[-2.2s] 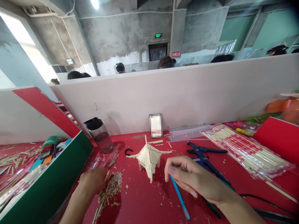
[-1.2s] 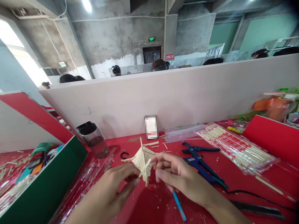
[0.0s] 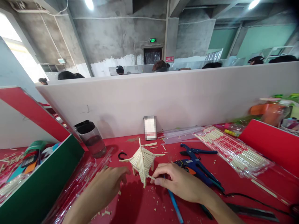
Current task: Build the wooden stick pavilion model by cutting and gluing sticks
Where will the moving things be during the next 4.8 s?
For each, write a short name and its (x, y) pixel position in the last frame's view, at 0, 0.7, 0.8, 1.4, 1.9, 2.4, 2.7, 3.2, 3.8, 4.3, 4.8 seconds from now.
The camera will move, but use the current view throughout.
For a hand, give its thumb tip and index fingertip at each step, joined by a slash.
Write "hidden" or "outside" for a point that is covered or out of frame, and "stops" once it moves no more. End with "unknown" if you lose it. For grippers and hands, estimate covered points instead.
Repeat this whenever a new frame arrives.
short wooden stick: (151, 177) (150, 180) (150, 180) (149, 180) (161, 189) (154, 173) (153, 180) (154, 184) (150, 181) (149, 180) (148, 180)
right hand: (152, 181)/(150, 186) (151, 182)/(149, 185) (151, 182)/(149, 185) (152, 181)/(149, 185) (155, 186)/(162, 194) (157, 175)/(163, 174) (157, 184)/(155, 183) (159, 189)/(155, 191) (151, 185)/(153, 192) (149, 183)/(149, 190) (147, 184)/(148, 185)

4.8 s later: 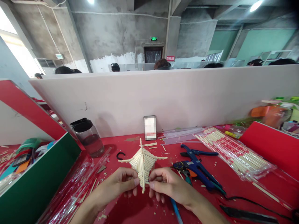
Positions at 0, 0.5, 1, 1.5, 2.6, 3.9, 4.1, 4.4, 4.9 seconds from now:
left hand: (145, 181)/(140, 190) (146, 182)/(140, 190) (145, 181)/(140, 190) (143, 184)/(141, 193) (158, 190)/(159, 192) (158, 188)/(159, 192) (158, 189)/(159, 191) (158, 189)/(158, 195) (158, 188)/(159, 188)
right hand: (147, 187)/(148, 188) (147, 186)/(148, 186) (149, 189)/(149, 183) (149, 189)/(149, 186) (150, 188)/(159, 180) (155, 194)/(161, 182) (156, 196)/(161, 181) (156, 195)/(160, 181) (155, 193)/(161, 180)

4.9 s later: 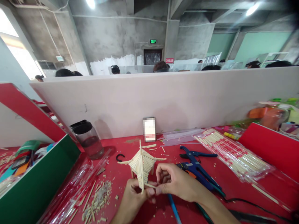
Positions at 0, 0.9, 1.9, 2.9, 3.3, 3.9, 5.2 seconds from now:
blue highlighter pen: (171, 202) (171, 202) (163, 175) (161, 174) (160, 170) (166, 175) (170, 156)
translucent blue pen cap: (178, 221) (178, 221) hidden hidden hidden (189, 205) (191, 218)
right hand: (154, 195)/(160, 182) (160, 176)/(165, 176) (170, 178)/(164, 177) (164, 178)/(162, 177) (164, 174)/(160, 171) (167, 177)/(167, 180) (161, 159)/(162, 160)

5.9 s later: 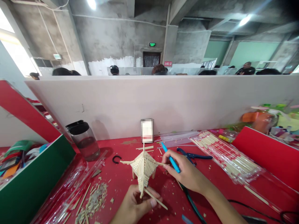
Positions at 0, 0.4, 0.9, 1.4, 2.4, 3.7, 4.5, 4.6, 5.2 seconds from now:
short wooden stick: (156, 199) (159, 202) (157, 200) (158, 203) (160, 204) (159, 200) (158, 198) stops
blue highlighter pen: (171, 158) (171, 158) (171, 158) (171, 158) (171, 158) (171, 158) (170, 175) (169, 177) (166, 184)
left hand: (159, 200)/(159, 198) (161, 202)/(162, 198) (161, 199)/(161, 199) (160, 200)/(160, 200) (164, 206)/(164, 201) (164, 201)/(162, 197) (161, 199)/(161, 195) stops
right hand: (165, 164)/(166, 165) (165, 164)/(166, 165) (166, 165)/(167, 165) (166, 165)/(167, 166) (167, 165)/(167, 165) (166, 167)/(165, 165) (165, 182)/(157, 180) (162, 184)/(156, 183) (158, 192)/(154, 191)

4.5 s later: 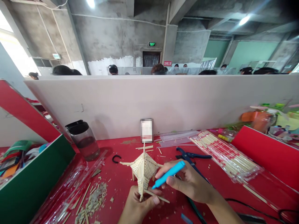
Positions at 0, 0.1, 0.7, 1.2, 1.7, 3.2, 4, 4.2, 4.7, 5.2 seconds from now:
short wooden stick: (157, 197) (157, 196) (157, 197) (157, 197) (157, 197) (156, 199) outside outside outside outside
blue highlighter pen: (169, 174) (168, 176) (166, 183) (165, 182) (165, 183) (179, 181) (180, 210) (180, 209) (184, 221) outside
translucent blue pen cap: (186, 219) (186, 219) (186, 219) (186, 219) (186, 219) (186, 219) (175, 222) (172, 223) outside outside
left hand: (161, 198)/(161, 194) (161, 197)/(162, 195) (160, 197)/(160, 202) (160, 197)/(160, 201) (160, 197)/(160, 201) (160, 199)/(160, 197) outside outside/(165, 222) outside outside/(160, 217)
right hand: (164, 181)/(156, 179) (162, 183)/(155, 182) (158, 191)/(153, 190) (157, 189)/(152, 188) (158, 190)/(153, 188) (170, 189)/(164, 187) outside/(167, 206) outside/(167, 207) outside outside/(173, 211)

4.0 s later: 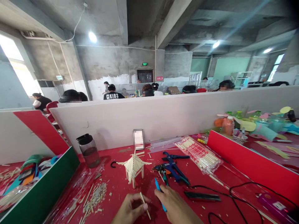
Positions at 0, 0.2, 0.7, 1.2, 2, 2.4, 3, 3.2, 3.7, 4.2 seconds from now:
short wooden stick: (145, 206) (144, 205) (143, 206) (138, 200) (137, 199) (138, 199) (141, 207) (141, 207) (140, 203) (140, 202)
blue highlighter pen: (161, 195) (160, 194) (158, 195) (162, 195) (161, 194) (160, 192) (160, 196) (161, 196) (161, 179) (146, 191)
translucent blue pen cap: (155, 200) (153, 201) (147, 204) (143, 203) (142, 203) (142, 201) (147, 210) (147, 212) (158, 205) (147, 212)
left hand: (148, 205)/(151, 203) (147, 204)/(149, 202) (149, 206)/(152, 202) (143, 200)/(144, 195) (140, 198)/(141, 194) (141, 199)/(142, 196) (146, 206)/(145, 212) (146, 206)/(145, 213) (144, 202)/(144, 195) (144, 201)/(141, 190)
right hand: (172, 207)/(153, 195) (168, 206)/(153, 195) (148, 205)/(153, 200) (153, 191)/(151, 188) (153, 189)/(151, 189) (151, 190)/(149, 190) (153, 193)/(150, 196) (154, 194)/(150, 195) (155, 185)/(152, 189) (145, 202)/(143, 197)

